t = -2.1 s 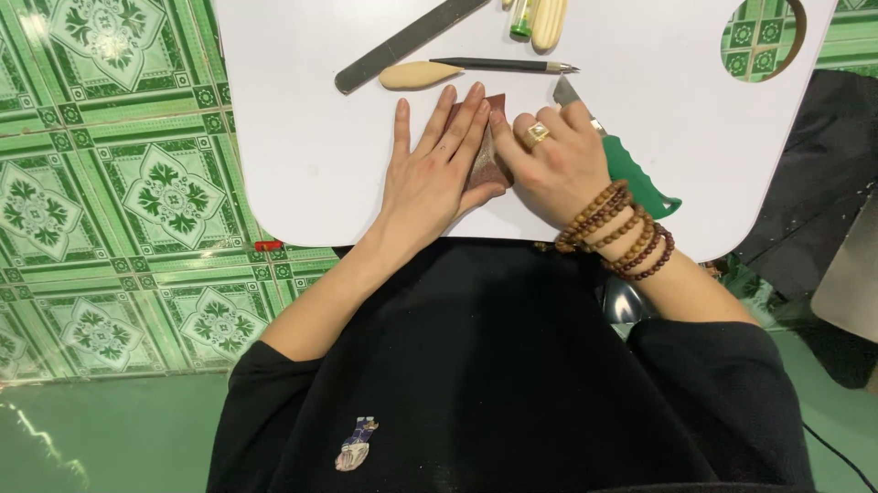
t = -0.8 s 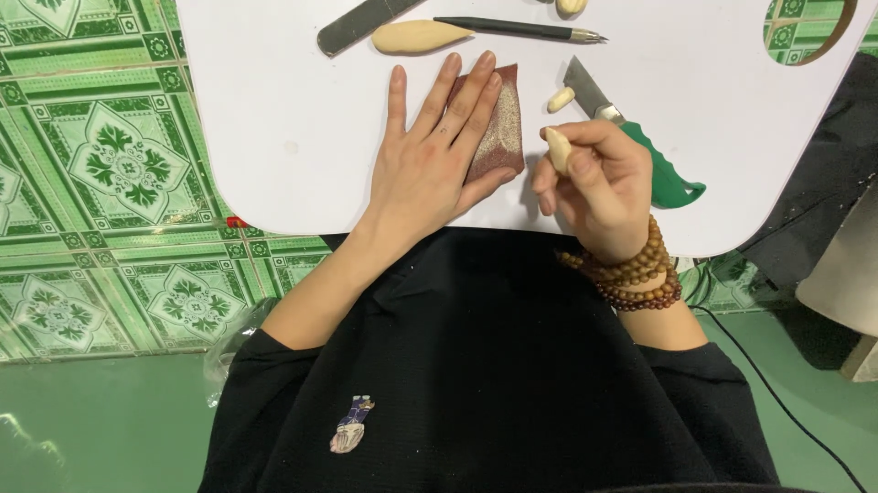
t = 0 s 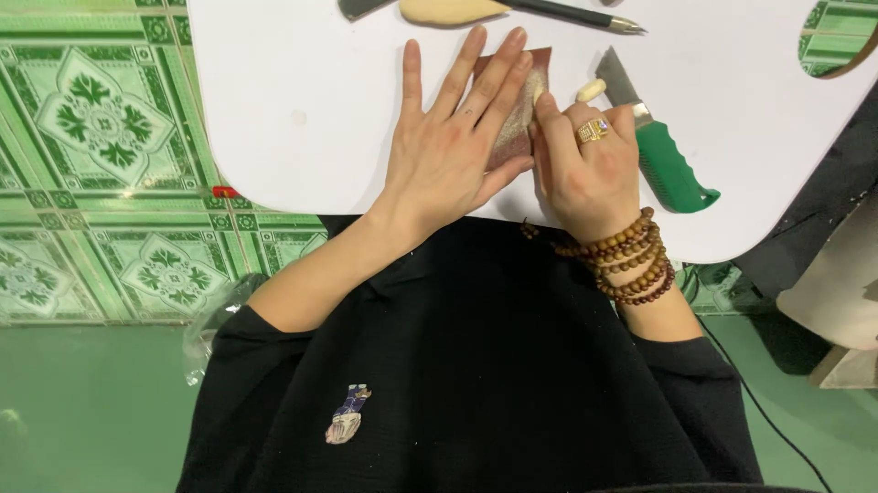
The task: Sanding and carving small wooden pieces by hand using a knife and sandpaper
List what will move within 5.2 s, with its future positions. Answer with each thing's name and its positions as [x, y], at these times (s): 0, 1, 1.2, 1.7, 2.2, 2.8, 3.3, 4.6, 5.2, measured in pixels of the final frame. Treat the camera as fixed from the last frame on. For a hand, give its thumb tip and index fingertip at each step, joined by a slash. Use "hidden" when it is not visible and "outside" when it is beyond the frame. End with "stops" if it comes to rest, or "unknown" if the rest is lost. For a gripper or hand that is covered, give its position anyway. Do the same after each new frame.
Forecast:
pointed pale wooden piece: [540, 93] [532, 79] [536, 135] [532, 77] [534, 102] [536, 132] [558, 104] [567, 136] [577, 145]
right hand: [537, 118]/[542, 97] [533, 95]/[538, 102] [539, 139]/[542, 155] [533, 90]/[537, 85] [535, 108]/[540, 116] [543, 133]/[541, 142] [562, 113]/[570, 92] [573, 143]/[572, 116] [597, 150]/[564, 147]

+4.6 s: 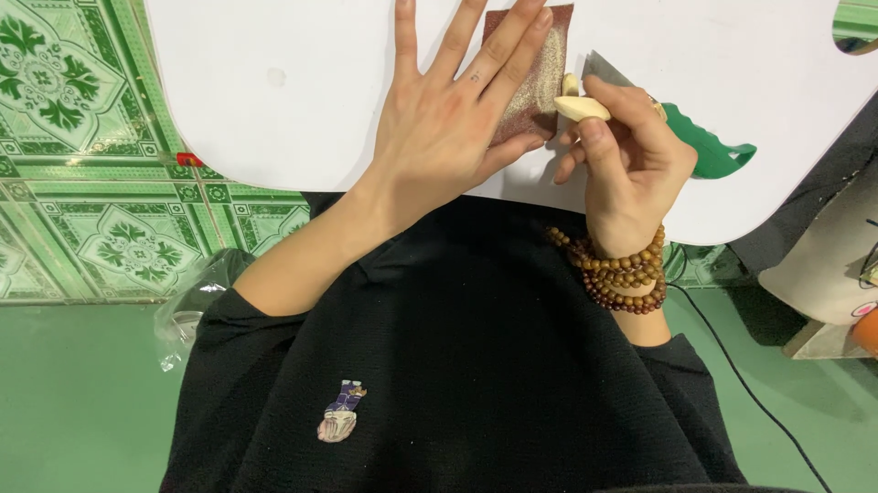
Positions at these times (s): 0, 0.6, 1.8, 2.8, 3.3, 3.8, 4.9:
pointed pale wooden piece: [582, 108] [594, 120] [543, 76] [544, 84] [553, 52] [557, 50] [616, 112]
green-handled utility knife: [669, 119] [669, 119] [669, 119] [671, 106] [695, 92] stops
left hand: [553, 140]/[546, 16] [558, 138]/[545, 12] [540, 137]/[542, 12] [544, 125]/[544, 11] [549, 130]/[550, 8] [545, 124]/[545, 3] [554, 130]/[554, 12]
right hand: [588, 117]/[588, 85] [618, 126]/[578, 122] [553, 103]/[551, 72] [545, 118]/[550, 99] [550, 100]/[551, 79] [561, 92]/[565, 57] [636, 129]/[610, 114]

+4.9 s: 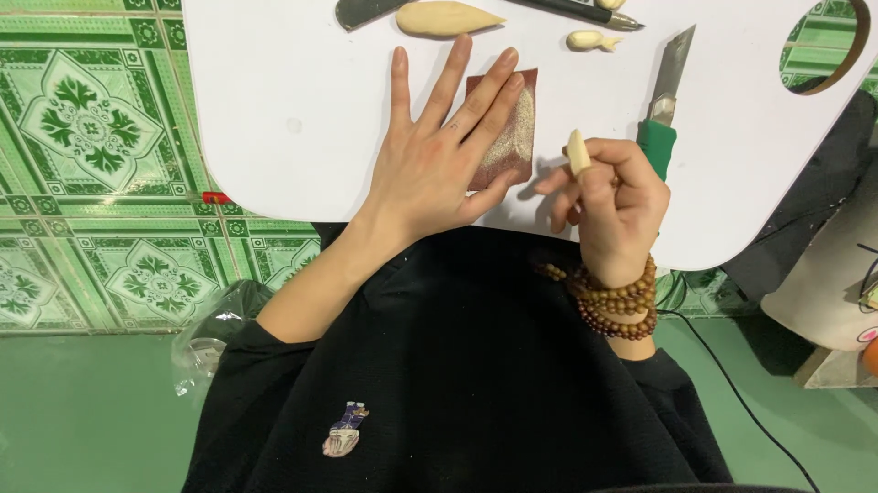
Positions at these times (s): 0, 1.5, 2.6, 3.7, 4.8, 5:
pointed pale wooden piece: [578, 152] [569, 157] [535, 117] [526, 96] [523, 112] [525, 134]
left hand: [528, 168]/[522, 73] [528, 170]/[518, 87] [516, 169]/[507, 76] [514, 166]/[509, 71] [509, 167]/[510, 74] [515, 173]/[512, 75]
right hand: [594, 166]/[574, 154] [592, 163]/[543, 162] [536, 136]/[550, 136] [522, 120]/[532, 121] [518, 134]/[525, 142] [521, 151]/[530, 160]

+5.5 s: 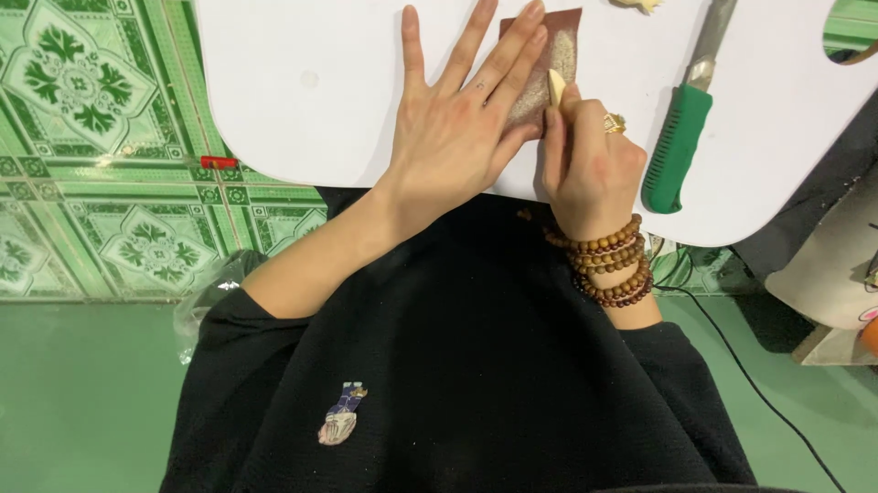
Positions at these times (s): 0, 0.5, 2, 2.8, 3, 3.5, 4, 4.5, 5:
pointed pale wooden piece: [556, 88] [552, 89] [559, 53] [552, 94] [554, 69] [555, 84] [553, 88] [548, 91] [549, 68]
right hand: [557, 110]/[562, 108] [550, 109]/[561, 111] [554, 86]/[560, 78] [549, 115]/[557, 105] [555, 95]/[557, 91] [556, 108]/[559, 117] [554, 109]/[559, 80] [554, 110]/[557, 78] [557, 95]/[557, 53]

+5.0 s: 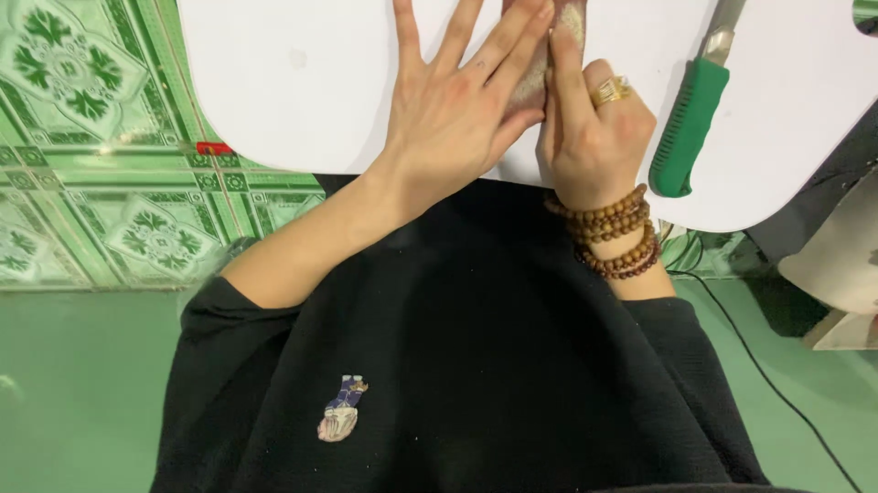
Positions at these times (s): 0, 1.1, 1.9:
pointed pale wooden piece: [551, 44] hidden [622, 89]
left hand: [550, 107]/[545, 4] [553, 115]/[553, 14] [556, 124]/[562, 7]
right hand: [560, 73]/[560, 27] [573, 76]/[566, 28] [622, 105]/[626, 64]

